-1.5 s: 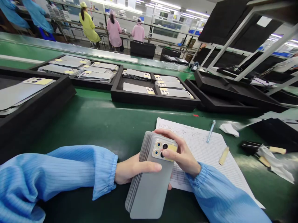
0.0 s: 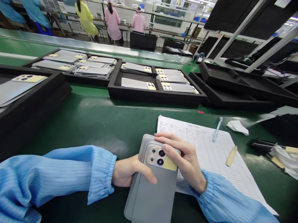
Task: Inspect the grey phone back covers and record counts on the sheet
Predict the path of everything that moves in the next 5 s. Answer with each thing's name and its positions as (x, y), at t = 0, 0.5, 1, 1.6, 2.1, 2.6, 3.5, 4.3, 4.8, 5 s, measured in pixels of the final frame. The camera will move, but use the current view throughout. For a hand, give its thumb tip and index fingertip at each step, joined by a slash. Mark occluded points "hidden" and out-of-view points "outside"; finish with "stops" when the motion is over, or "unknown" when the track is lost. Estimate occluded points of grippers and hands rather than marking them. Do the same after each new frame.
stack of grey phone back covers: (154, 182) (154, 182) (153, 174) (147, 168) (151, 172) (156, 180) (156, 179) (155, 174) (149, 168) (152, 168)
small stack of grey phone back covers: hidden hidden hidden (176, 159) (188, 153) (180, 164) (183, 164) (180, 166) (181, 159) (194, 147)
left hand: (157, 185)/(172, 167) (158, 182)/(172, 164) (146, 165)/(164, 160) (149, 161)/(162, 152) (153, 165)/(168, 155) (162, 177)/(171, 155) (160, 179)/(173, 159) (152, 152)/(163, 150) (151, 155)/(164, 147) (153, 158)/(169, 152)
right hand: (163, 145)/(155, 141) (162, 147)/(155, 139) (157, 153)/(156, 132) (179, 134)/(177, 126) (188, 129)/(181, 126) (157, 153)/(160, 132) (167, 141)/(162, 135) (161, 143)/(160, 129) (179, 132)/(176, 129) (198, 122)/(196, 113)

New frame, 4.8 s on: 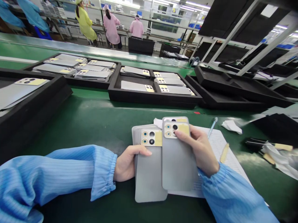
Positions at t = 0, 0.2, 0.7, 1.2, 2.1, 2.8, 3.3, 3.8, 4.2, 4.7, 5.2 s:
stack of grey phone back covers: (149, 166) (151, 166) (152, 167) (153, 168) (157, 171) (158, 173) (157, 173) (148, 166) (150, 169) (153, 169) (153, 168)
small stack of grey phone back covers: (179, 156) (191, 145) (181, 163) (181, 166) (185, 166) (185, 171) (185, 171) (174, 160) (189, 144) (180, 164) (180, 168)
left hand: (150, 153)/(163, 146) (152, 156)/(167, 150) (153, 158)/(166, 152) (158, 159)/(169, 149) (155, 153)/(164, 145) (157, 160)/(167, 150) (155, 160)/(166, 149) (150, 155)/(163, 146) (152, 156)/(167, 152) (159, 158)/(167, 148) (152, 160)/(168, 151)
right hand: (176, 130)/(173, 128) (193, 121)/(192, 113) (170, 133)/(163, 132) (162, 144)/(164, 139) (164, 145)/(167, 139) (165, 140)/(167, 154) (166, 140)/(166, 152) (172, 136)/(171, 135) (195, 121)/(196, 113) (170, 134)/(167, 139) (160, 149)/(173, 151)

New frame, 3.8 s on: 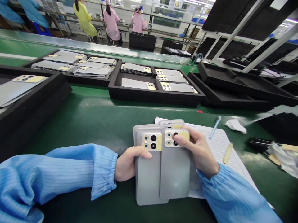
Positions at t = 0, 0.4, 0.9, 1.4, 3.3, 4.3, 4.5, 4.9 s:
stack of grey phone back covers: (149, 167) (151, 170) (154, 170) (154, 169) (151, 167) (157, 170) stops
small stack of grey phone back covers: (176, 161) (192, 144) (183, 166) (183, 169) (186, 146) (183, 160) (185, 161) (186, 160)
left hand: (151, 156)/(165, 146) (154, 157)/(169, 153) (161, 158)/(169, 148) (153, 161)/(170, 151) (150, 159)/(169, 153) (151, 155)/(168, 146) (155, 159)/(168, 149) (157, 158)/(168, 148)
right hand: (175, 135)/(174, 135) (199, 120)/(201, 112) (172, 134)/(169, 139) (161, 149)/(176, 151) (190, 127)/(190, 114) (167, 143)/(176, 147) (165, 145)/(174, 144) (165, 147)/(175, 146)

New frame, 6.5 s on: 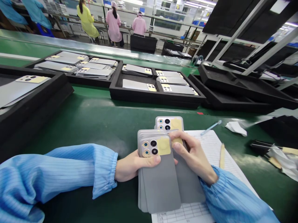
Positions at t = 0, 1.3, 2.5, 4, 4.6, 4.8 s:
stack of grey phone back covers: (158, 173) (158, 174) (157, 174) (159, 181) stops
small stack of grey phone back covers: (184, 163) (186, 159) (188, 149) (185, 173) stops
left hand: (162, 158)/(173, 154) (162, 157)/(171, 148) (162, 166)/(173, 156) (167, 175)/(182, 164) (168, 176)/(182, 162) (170, 177)/(184, 168)
right hand: (171, 142)/(170, 144) (165, 154)/(171, 146) (186, 131)/(178, 133) (165, 145)/(177, 153) (166, 147)/(177, 153) (166, 150)/(178, 154)

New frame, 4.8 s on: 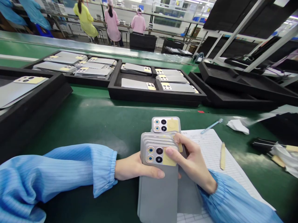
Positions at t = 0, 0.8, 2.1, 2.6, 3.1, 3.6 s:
stack of grey phone back covers: (158, 181) (156, 174) (151, 168) (150, 165) (152, 165) (145, 156)
small stack of grey phone back covers: (184, 173) (182, 169) (176, 170) (174, 167) (176, 168) (172, 157)
left hand: (169, 178)/(184, 168) (164, 159)/(175, 153) (161, 148)/(163, 137) (161, 152)/(164, 139) (162, 154)/(165, 140) (157, 141)/(156, 131)
right hand: (165, 150)/(178, 154) (174, 135)/(178, 151) (164, 150)/(169, 153) (160, 155)/(166, 151) (166, 154)/(169, 154) (172, 167)/(171, 151)

